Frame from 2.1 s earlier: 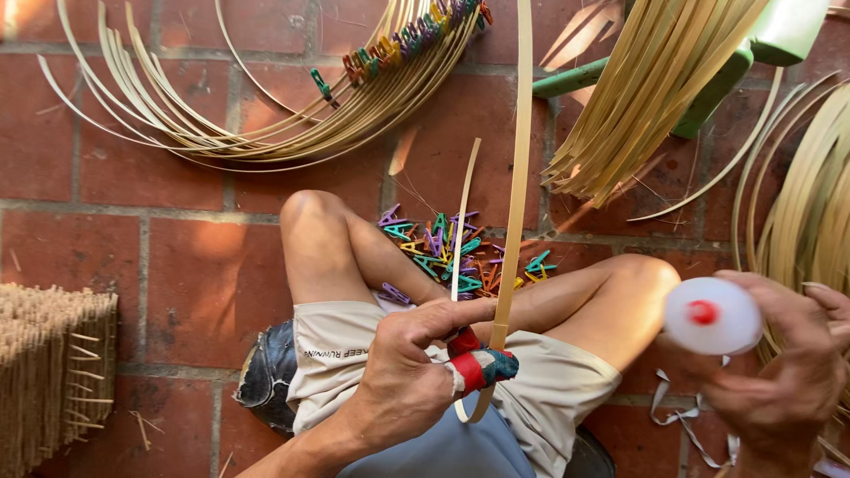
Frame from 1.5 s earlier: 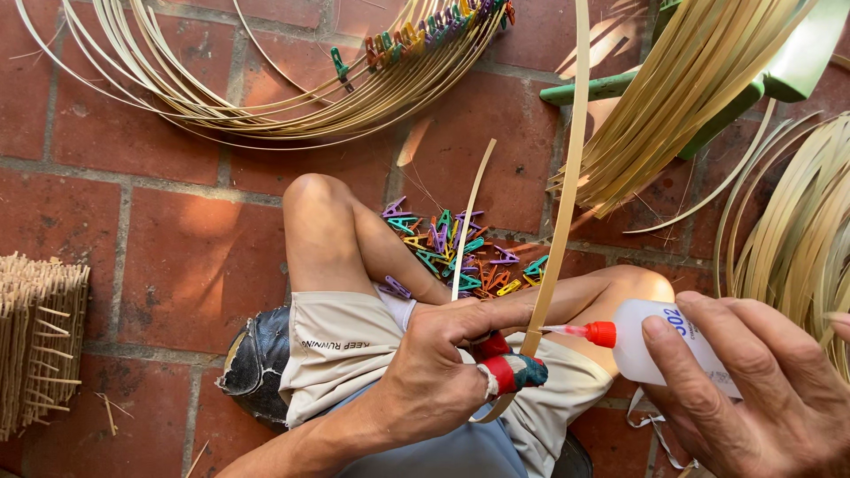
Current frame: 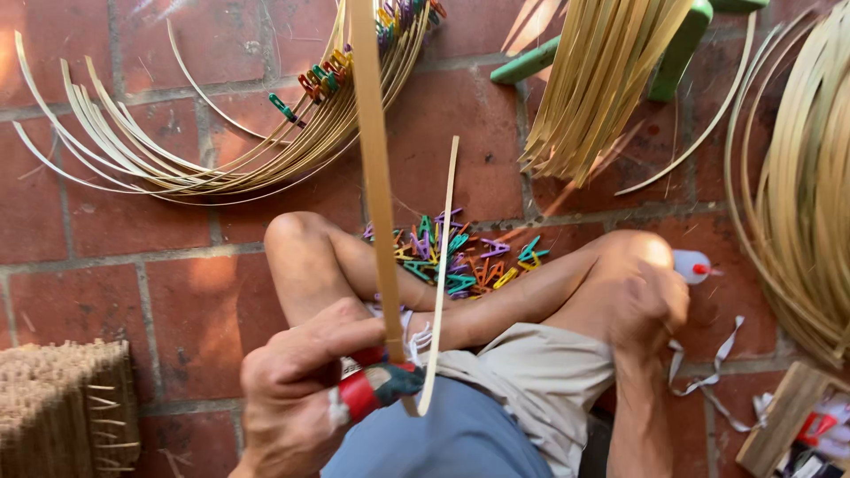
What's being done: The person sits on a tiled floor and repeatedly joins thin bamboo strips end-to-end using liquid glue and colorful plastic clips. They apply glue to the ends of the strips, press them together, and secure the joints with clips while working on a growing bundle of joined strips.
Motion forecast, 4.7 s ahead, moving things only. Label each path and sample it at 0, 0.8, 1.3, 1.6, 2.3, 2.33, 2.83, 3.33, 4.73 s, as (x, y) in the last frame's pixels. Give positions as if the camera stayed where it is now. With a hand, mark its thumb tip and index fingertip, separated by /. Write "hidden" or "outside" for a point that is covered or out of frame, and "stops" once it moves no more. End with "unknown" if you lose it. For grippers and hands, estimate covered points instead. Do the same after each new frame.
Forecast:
long spliced bamboo strip: (386, 272) (418, 277) (368, 275) (341, 282) (481, 200) (490, 192) (415, 140) outside (293, 114)
purple plastic clip: hidden (481, 336) (425, 356) (393, 374) (462, 390) (463, 392) (421, 354) hidden (293, 127)
purple plastic clip: hidden hidden hidden hidden (243, 338) (227, 360) (284, 349) hidden (271, 111)
left hand: (402, 386)/(403, 332) (429, 384)/(423, 335) (377, 393)/(372, 338) (337, 414)/(331, 362) (400, 406)/(406, 379) (400, 406)/(406, 381) (337, 369)/(346, 351) outside (257, 150)/(263, 143)
right hand: (622, 273)/(623, 264) (506, 351)/(508, 303) (504, 335)/(498, 273) (416, 220)/(420, 214) (337, 359)/(315, 301) (318, 369)/(296, 313) (316, 339)/(246, 247) (563, 223)/(565, 208) (611, 108)/(612, 110)

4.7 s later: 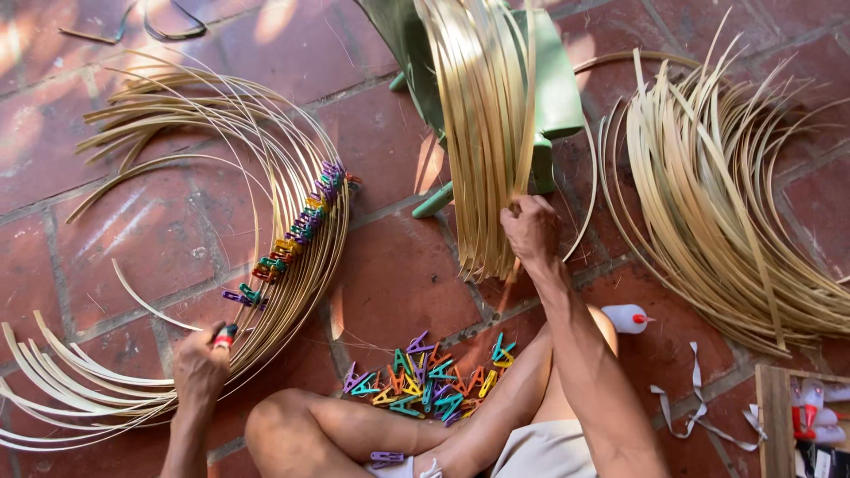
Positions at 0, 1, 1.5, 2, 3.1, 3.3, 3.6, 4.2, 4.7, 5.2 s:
white glue bottle with red nozzle: (624, 319) (624, 319) (624, 319) (624, 319) (624, 319) (624, 319) (624, 319) (624, 319) (624, 319) (625, 299)
thin curved bamboo strip: hidden (250, 348) outside (434, 425) hidden hidden hidden (387, 410) outside outside
long curved bamboo strip: (529, 113) (545, 133) (545, 133) (544, 127) (221, 403) (175, 439) (211, 424) outside outside (334, 452)
purple plastic clip: (256, 300) (266, 328) (266, 328) (266, 328) hidden hidden hidden hidden hidden hidden
left hand: (226, 334)/(230, 324) outside/(54, 119) outside/(146, 370) (308, 445)/(300, 384) (378, 447)/(368, 411) (360, 454)/(352, 416) (367, 449)/(360, 414) outside/(413, 456) outside/(445, 432) outside/(449, 420)
right hand: (514, 210)/(515, 210) (422, 411)/(419, 403) (518, 242)/(532, 233) (512, 225)/(512, 224) (352, 352)/(346, 338) (343, 364)/(338, 351) (355, 363)/(352, 349) (425, 463)/(398, 400) (620, 308)/(631, 296) (597, 281)/(641, 269)

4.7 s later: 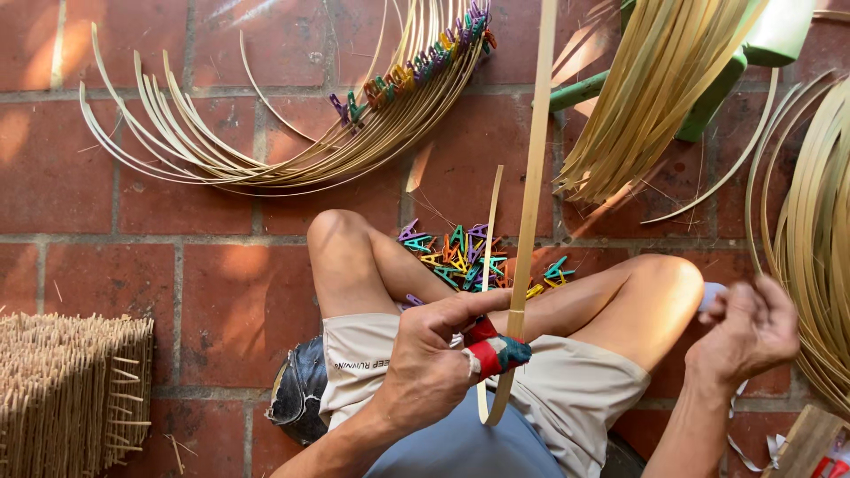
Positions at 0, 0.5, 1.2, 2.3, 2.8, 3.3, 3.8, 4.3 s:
white glue bottle with red nozzle: (712, 296) (719, 287) (712, 325) (705, 309) (782, 247) (722, 295) (714, 291) (714, 291)
thin curved bamboo strip: (501, 398) (514, 388) (525, 404) (520, 400) (503, 398) (485, 389) (466, 398) (461, 396)
long curved bamboo strip: (537, 153) (569, 115) (585, 149) (523, 132) (541, 136) (590, 110) (553, 93) (541, 104)
teal plastic clip: hidden hidden hidden hidden hidden (595, 257) (561, 243) (538, 234)
left hand: (515, 350)/(516, 293) (530, 342)/(523, 286) (546, 360)/(545, 300) (552, 361)/(555, 295) (519, 357)/(522, 301) (465, 356)/(465, 293) (480, 371)/(481, 312) (478, 359)/(484, 309)
right hand: (725, 283)/(746, 277) (696, 259)/(754, 267) (661, 361)/(717, 277) (664, 340)/(650, 272) (755, 263)/(803, 243) (682, 303)/(708, 298) (556, 258)/(559, 252) (545, 242)/(545, 231)

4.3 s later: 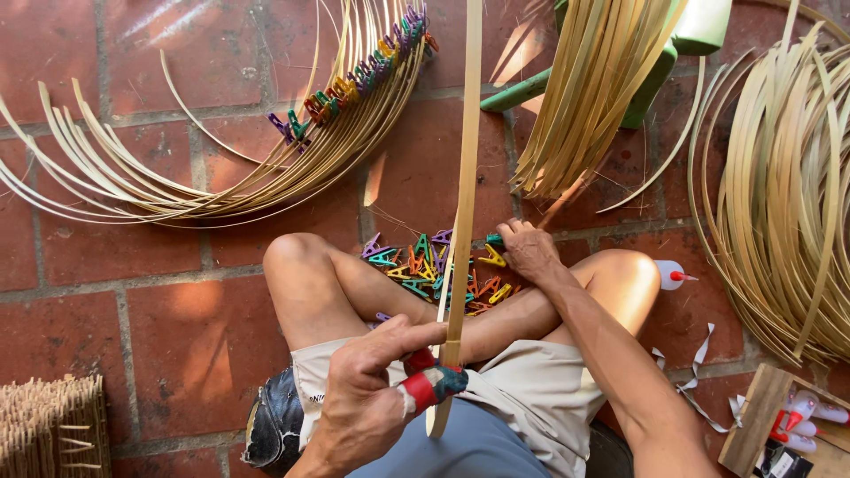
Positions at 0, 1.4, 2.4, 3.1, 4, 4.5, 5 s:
thin curved bamboo strip: (437, 422) (417, 400) (435, 417) (440, 418) (426, 413) (384, 399) outside
long curved bamboo strip: (467, 166) (442, 143) (467, 166) (489, 118) (459, 141) (386, 120) outside
teal plastic clip: (497, 240) (472, 220) (476, 350) (484, 347) (473, 338) (419, 296) hidden
yellow plastic clip: hidden hidden hidden (407, 287) (378, 333) (331, 284) hidden
left hand: (451, 381)/(451, 329) (433, 336)/(436, 291) (449, 366)/(453, 322) (467, 372)/(457, 360) (434, 367)/(440, 356) (354, 320)/(372, 308) outside
right hand: (507, 238)/(506, 227) (502, 235)/(498, 222) (486, 252)/(483, 243) (429, 300)/(352, 238) (376, 353)/(389, 329) (520, 141)/(520, 121) (532, 272)/(537, 259)

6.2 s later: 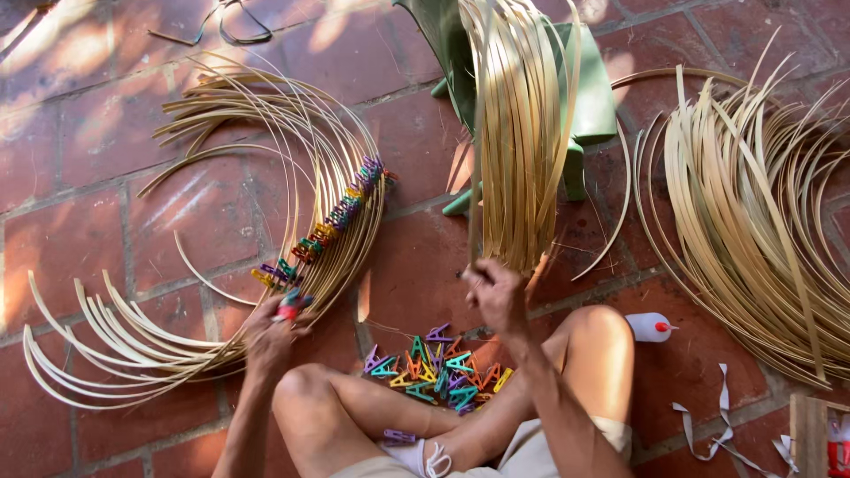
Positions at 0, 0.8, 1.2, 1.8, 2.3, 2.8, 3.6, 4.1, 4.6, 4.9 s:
white glue bottle with red nozzle: (648, 327) (648, 327) (648, 327) (648, 327) (648, 327) (648, 327) (648, 327) (654, 308) (609, 385) (563, 392)
thin curved bamboo strip: (477, 173) (280, 437) outside (368, 348) (353, 352) (355, 356) outside outside outside outside
long curved bamboo strip: (568, 113) (574, 129) (572, 112) (403, 260) (356, 276) (366, 287) (408, 323) (393, 325) (411, 310) (406, 293)
teal plastic clip: (288, 275) (281, 311) (281, 311) hidden hidden hidden hidden hidden hidden hidden
left hand: (291, 303)/(298, 292) (103, 344)/(94, 287) outside (396, 433)/(391, 399) (370, 435)/(368, 404) (386, 434)/(379, 408) (451, 463)/(440, 412) (455, 470)/(438, 416) (471, 472)/(456, 412) (463, 464)/(449, 408)
right hand: (471, 276)/(468, 276) (520, 233)/(518, 237) (512, 209)/(515, 206) (404, 334)/(398, 306) (364, 352)/(362, 329) (383, 408)/(373, 346) (648, 336)/(691, 334) (628, 293)/(681, 282) (586, 424)/(596, 358) (563, 429)/(538, 375)

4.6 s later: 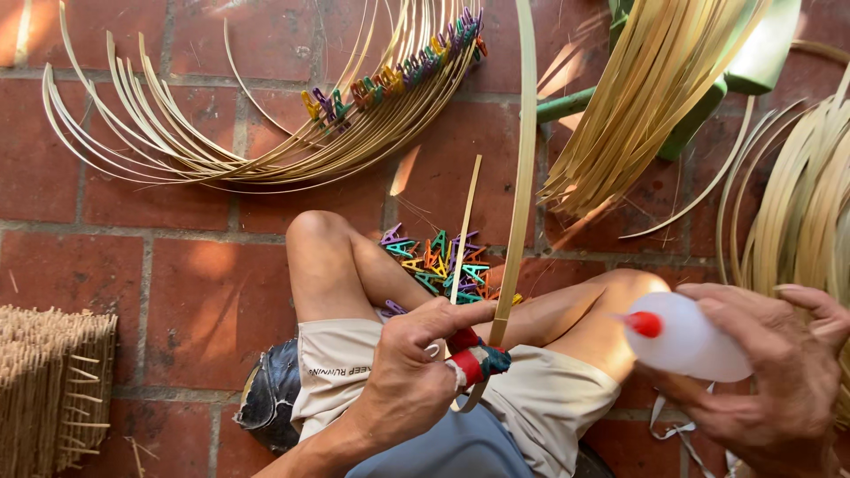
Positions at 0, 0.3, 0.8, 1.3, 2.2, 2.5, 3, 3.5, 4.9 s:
white glue bottle with red nozzle: (688, 337) (627, 326) (642, 340) (646, 329) (682, 305) (682, 305) (682, 305) (682, 305) hidden
thin curved bamboo strip: (473, 396) (461, 390) (434, 231) (441, 227) (457, 373) (448, 381) (450, 231) (449, 232) (432, 216)
long curved bamboo strip: (525, 166) (530, 147) (531, 148) (537, 150) (488, 169) (493, 163) (525, 166) (541, 172) (553, 122)
teal plastic clip: hidden hidden hidden hidden hidden hidden (519, 348) (510, 354) (508, 380)
left hand: (498, 363)/(503, 303) (496, 353)/(500, 296) (494, 361)/(505, 302) (495, 362)/(505, 303) (462, 345)/(465, 304) (461, 355)/(465, 311) (466, 370)/(481, 322) (463, 377)/(482, 332) (427, 380)/(444, 362)
right hand: (638, 365)/(702, 303) (613, 360)/(626, 296) (628, 368)/(624, 306) (634, 363)/(644, 297) (615, 314)/(616, 306) (474, 271)/(476, 270) (548, 370)/(527, 335) (554, 359)/(527, 304) (408, 359)/(357, 302)

